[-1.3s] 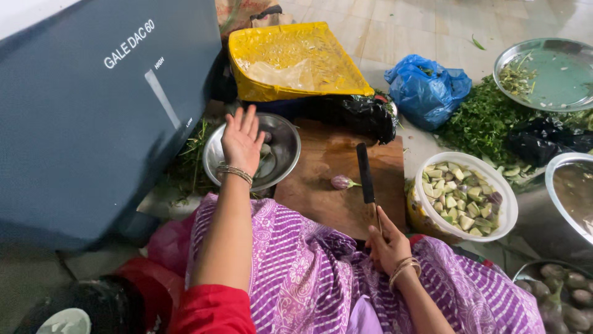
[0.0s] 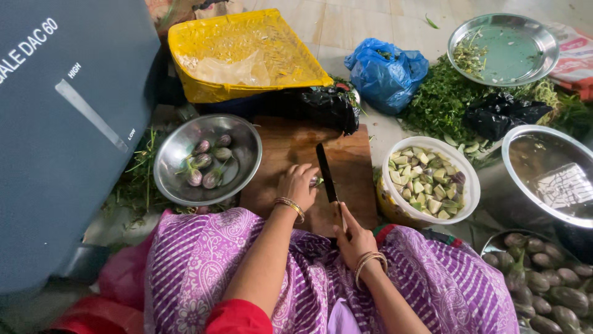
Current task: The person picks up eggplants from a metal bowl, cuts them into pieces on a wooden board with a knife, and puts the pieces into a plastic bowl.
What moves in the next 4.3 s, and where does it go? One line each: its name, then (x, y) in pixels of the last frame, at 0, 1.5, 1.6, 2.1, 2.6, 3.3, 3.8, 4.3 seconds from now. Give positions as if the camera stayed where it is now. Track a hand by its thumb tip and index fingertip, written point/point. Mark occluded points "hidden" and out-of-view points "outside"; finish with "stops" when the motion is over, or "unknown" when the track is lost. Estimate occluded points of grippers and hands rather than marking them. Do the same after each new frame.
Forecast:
black-bladed knife with wooden handle: (332, 195) (334, 181) (333, 183) (333, 176) (333, 178) (326, 189) (323, 182) (330, 187)
small purple eggplant: (311, 182) (317, 171) (316, 171) (319, 170) (320, 168) (321, 165) (322, 165) (309, 172)
left hand: (315, 189)/(315, 170) (323, 180)/(315, 161) (323, 179)/(315, 160) (325, 177)/(318, 165) (321, 174)/(320, 163) (316, 169)/(316, 152) (322, 174)/(321, 157) (304, 171)/(303, 154)
right hand: (336, 228)/(344, 202) (341, 213)/(346, 186) (341, 215)/(345, 190) (338, 206)/(340, 179) (337, 211)/(339, 186) (330, 227)/(333, 197) (323, 219)/(327, 189) (334, 225)/(341, 192)

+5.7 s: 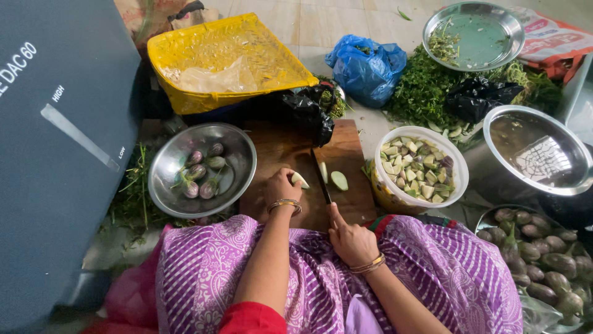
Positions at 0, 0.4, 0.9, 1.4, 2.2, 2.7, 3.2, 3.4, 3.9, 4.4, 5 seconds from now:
black-bladed knife with wooden handle: (327, 197) (313, 197) (295, 178) (330, 188) (314, 179) (343, 184) (338, 186) (334, 189) (323, 191) (316, 184) (319, 194)
small purple eggplant: (299, 181) (298, 184) (296, 176) (319, 176) (311, 170) (330, 178) (319, 175) (307, 174) (313, 177) stops
left hand: (301, 180)/(294, 172) (295, 184)/(293, 181) (291, 182)/(288, 175) (318, 181)/(316, 168) (304, 177)/(305, 170) (332, 187)/(321, 163) (323, 187)/(313, 164) (311, 186)/(303, 164) (313, 189)/(308, 167) (310, 186)/(309, 167) (309, 185)/(308, 159)
right hand: (332, 230)/(334, 201) (322, 234)/(323, 202) (304, 212)/(303, 183) (335, 224)/(339, 195) (321, 211)/(320, 185) (351, 219)/(353, 189) (342, 221)/(347, 192) (340, 225)/(343, 194) (330, 226)/(332, 195) (321, 220)/(321, 190) (325, 233)/(325, 200)

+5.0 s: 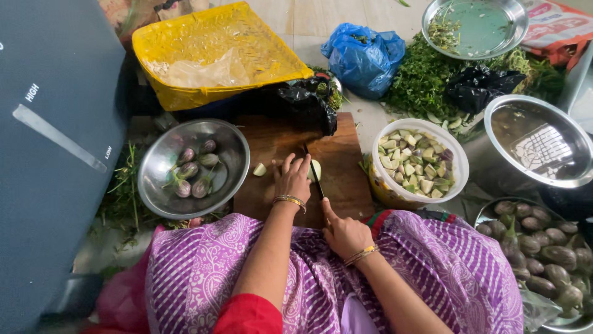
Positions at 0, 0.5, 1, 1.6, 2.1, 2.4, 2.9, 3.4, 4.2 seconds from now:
black-bladed knife with wooden handle: (321, 191) (326, 190) (313, 189) (335, 182) (331, 188) (327, 186) (318, 172) (354, 184) (353, 182)
small purple eggplant: (313, 171) (308, 176) (308, 174) (319, 173) (319, 173) (320, 172) (314, 171) (299, 169) (314, 175)
left hand: (310, 181)/(308, 155) (307, 181)/(304, 172) (307, 182)/(304, 175) (316, 184)/(316, 161) (314, 182)/(316, 168) (317, 178)/(318, 172) (313, 178)/(311, 170) (311, 164)/(287, 146) (319, 172)/(316, 167)
right hand: (327, 231)/(327, 198) (327, 227)/(332, 194) (319, 225)/(319, 197) (338, 226)/(344, 193) (334, 226)/(337, 194) (330, 223)/(332, 192) (330, 206)/(325, 178) (366, 221)/(366, 190) (358, 217)/(362, 187)

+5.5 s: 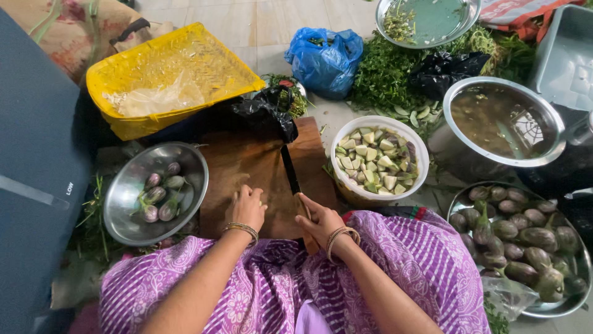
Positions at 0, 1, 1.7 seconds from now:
small purple eggplant: (168, 212) (159, 208) (264, 195)
left hand: (265, 205)/(260, 195) (163, 198)/(151, 192) (266, 199)/(263, 178)
right hand: (299, 220)/(303, 192) (298, 229)/(306, 199) (296, 232)/(301, 197)

